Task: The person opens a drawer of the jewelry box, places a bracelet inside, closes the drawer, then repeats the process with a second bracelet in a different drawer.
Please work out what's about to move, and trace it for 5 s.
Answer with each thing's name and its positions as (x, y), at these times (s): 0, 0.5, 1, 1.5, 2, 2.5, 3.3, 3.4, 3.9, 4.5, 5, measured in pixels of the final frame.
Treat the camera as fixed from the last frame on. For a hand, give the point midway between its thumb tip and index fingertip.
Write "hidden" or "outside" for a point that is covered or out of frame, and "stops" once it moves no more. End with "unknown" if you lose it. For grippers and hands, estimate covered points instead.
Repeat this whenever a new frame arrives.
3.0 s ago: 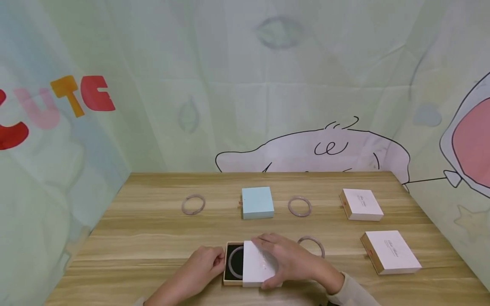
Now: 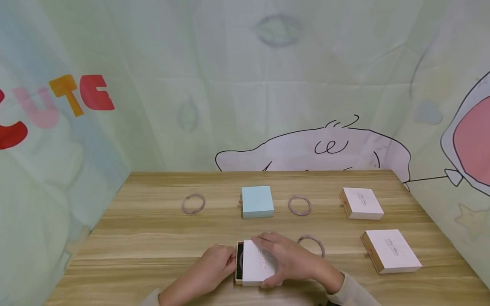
left hand: (226, 261) (228, 261) (230, 262) (233, 261) (234, 261) (233, 258) (226, 232) (225, 229) (224, 215) (228, 205) (231, 203)

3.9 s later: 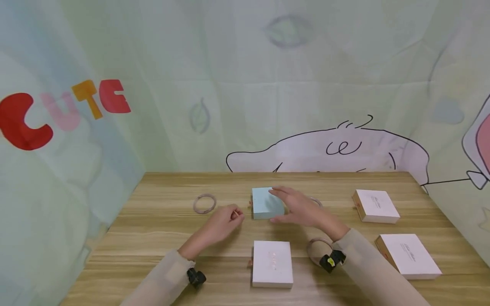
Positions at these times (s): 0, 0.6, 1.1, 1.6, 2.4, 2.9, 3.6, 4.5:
left hand: (234, 215) (238, 206) (241, 203) (243, 204) (242, 205) (241, 205) (238, 205) (234, 206)

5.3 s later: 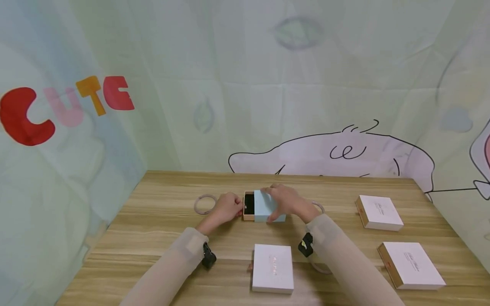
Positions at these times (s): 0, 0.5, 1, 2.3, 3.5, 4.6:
left hand: (232, 207) (230, 207) (229, 207) (223, 207) (221, 207) (218, 207)

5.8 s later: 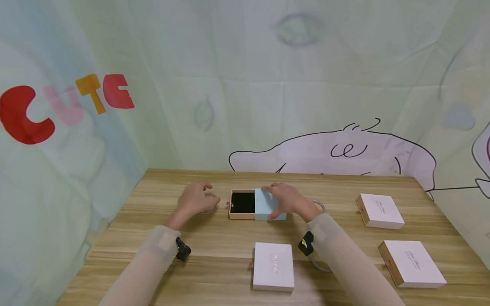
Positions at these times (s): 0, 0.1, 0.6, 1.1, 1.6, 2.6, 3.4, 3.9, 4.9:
pale purple bangle bracelet: (206, 202) (206, 202) (206, 202) (207, 203) (208, 202) (215, 197) (226, 197) (232, 198) (241, 199)
left hand: (206, 192) (205, 192) (206, 196) (205, 198) (206, 199) (213, 194) (224, 195) (231, 197) (240, 199)

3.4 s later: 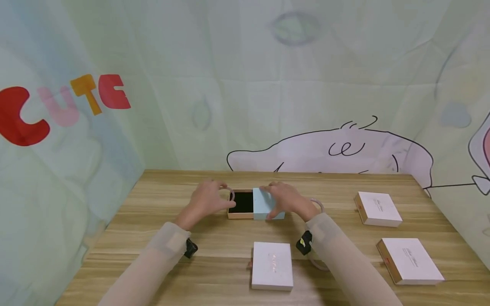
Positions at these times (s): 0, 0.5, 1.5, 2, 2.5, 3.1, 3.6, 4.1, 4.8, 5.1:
pale purple bangle bracelet: (224, 196) (230, 198) (239, 199) (241, 199) (243, 200) stops
left hand: (222, 195) (229, 197) (238, 198) (241, 199) stops

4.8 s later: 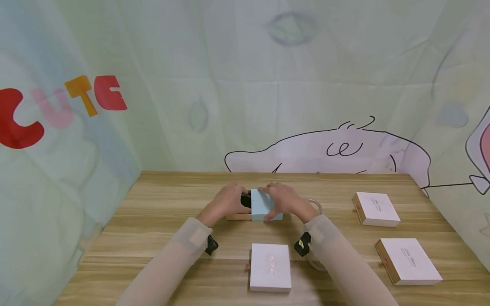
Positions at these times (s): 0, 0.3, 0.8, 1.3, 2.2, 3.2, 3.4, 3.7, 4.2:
left hand: (241, 201) (241, 201) (236, 194) (222, 185) (213, 203) (216, 204) stops

